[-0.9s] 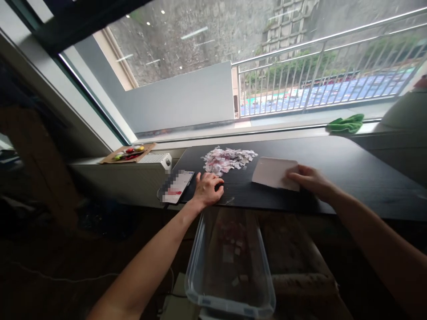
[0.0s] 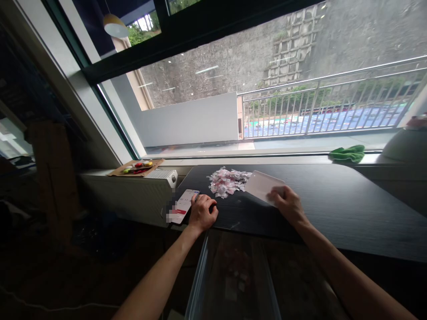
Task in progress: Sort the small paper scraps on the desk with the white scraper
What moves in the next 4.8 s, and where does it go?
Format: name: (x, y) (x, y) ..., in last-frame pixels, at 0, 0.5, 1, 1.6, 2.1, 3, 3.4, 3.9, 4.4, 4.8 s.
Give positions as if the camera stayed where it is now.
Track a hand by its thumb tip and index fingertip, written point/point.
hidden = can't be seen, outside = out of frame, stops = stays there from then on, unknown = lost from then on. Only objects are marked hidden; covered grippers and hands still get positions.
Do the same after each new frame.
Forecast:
white rectangular scraper: (264, 188) (254, 188) (253, 192) (256, 191) (275, 196) (244, 184) (240, 187) (240, 188) (252, 198) (251, 203)
left hand: (214, 207)/(217, 206) (215, 207)/(217, 207) (214, 207)/(217, 207) (226, 203)/(229, 199) (229, 208)/(233, 204) (213, 208)/(216, 207) stops
right hand: (270, 193)/(271, 194) (262, 193)/(264, 195) (263, 194)/(265, 195) (266, 194)/(266, 195) (288, 199)/(287, 200) (255, 188)/(253, 186) (250, 190)/(248, 188) (250, 190)/(248, 188) (260, 201)/(263, 199) (260, 205)/(262, 202)

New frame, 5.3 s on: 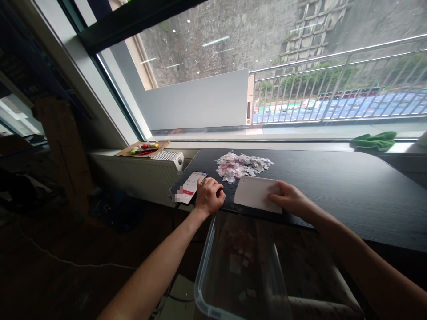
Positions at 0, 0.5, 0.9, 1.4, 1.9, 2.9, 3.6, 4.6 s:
white rectangular scraper: (258, 194) (257, 198) (257, 202) (292, 175) (324, 187) (304, 179) (315, 206) (256, 168)
small white paper scrap: hidden hidden hidden (279, 195) (279, 195) (279, 195) (289, 215) hidden
left hand: (221, 191)/(224, 191) (221, 191)/(223, 191) (222, 191)/(223, 190) (221, 191)/(223, 190) (221, 191)/(223, 190) (239, 196)/(243, 196) (242, 197)/(245, 197) (224, 191)/(228, 191)
right hand: (267, 196)/(268, 192) (267, 199)/(269, 196) (266, 203)/(270, 197) (300, 181)/(303, 176) (334, 191)/(334, 187) (315, 182)/(317, 182) (327, 206)/(325, 206) (265, 171)/(263, 170)

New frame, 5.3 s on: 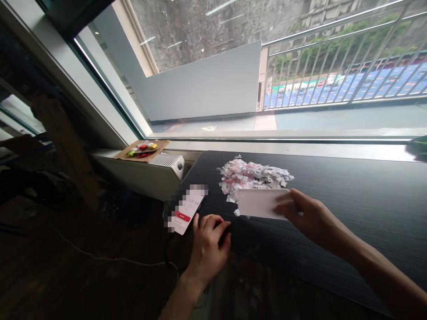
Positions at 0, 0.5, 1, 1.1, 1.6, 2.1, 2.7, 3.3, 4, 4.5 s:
white rectangular scraper: (263, 203) (272, 206) (282, 209) (276, 216) (279, 222) (277, 232) (283, 232) (281, 234) (278, 207) (273, 211)
left hand: (225, 232)/(231, 225) (226, 233)/(231, 225) (228, 214)/(231, 213) (227, 214)/(231, 213) (228, 216)/(232, 214) (228, 217)/(235, 211) (229, 216)/(235, 208) (231, 218)/(240, 212) (235, 222)/(240, 215) (234, 222)/(239, 217)

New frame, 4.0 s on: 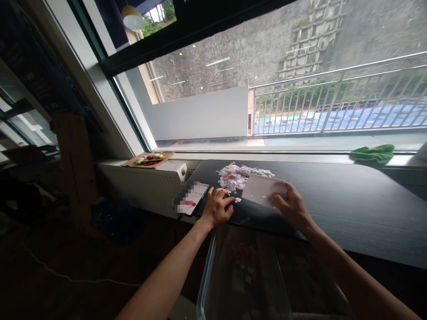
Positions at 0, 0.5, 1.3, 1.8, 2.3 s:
white rectangular scraper: (263, 191) (259, 194) (272, 188) (274, 185) (248, 187)
left hand: (232, 207)/(236, 202) (231, 207)/(235, 203) (231, 207)/(234, 198) (231, 206)/(234, 199) (217, 196)/(224, 195)
right hand: (274, 195)/(274, 188) (268, 198)/(269, 191) (280, 192)/(281, 188) (284, 187)/(284, 182) (258, 187)/(259, 186)

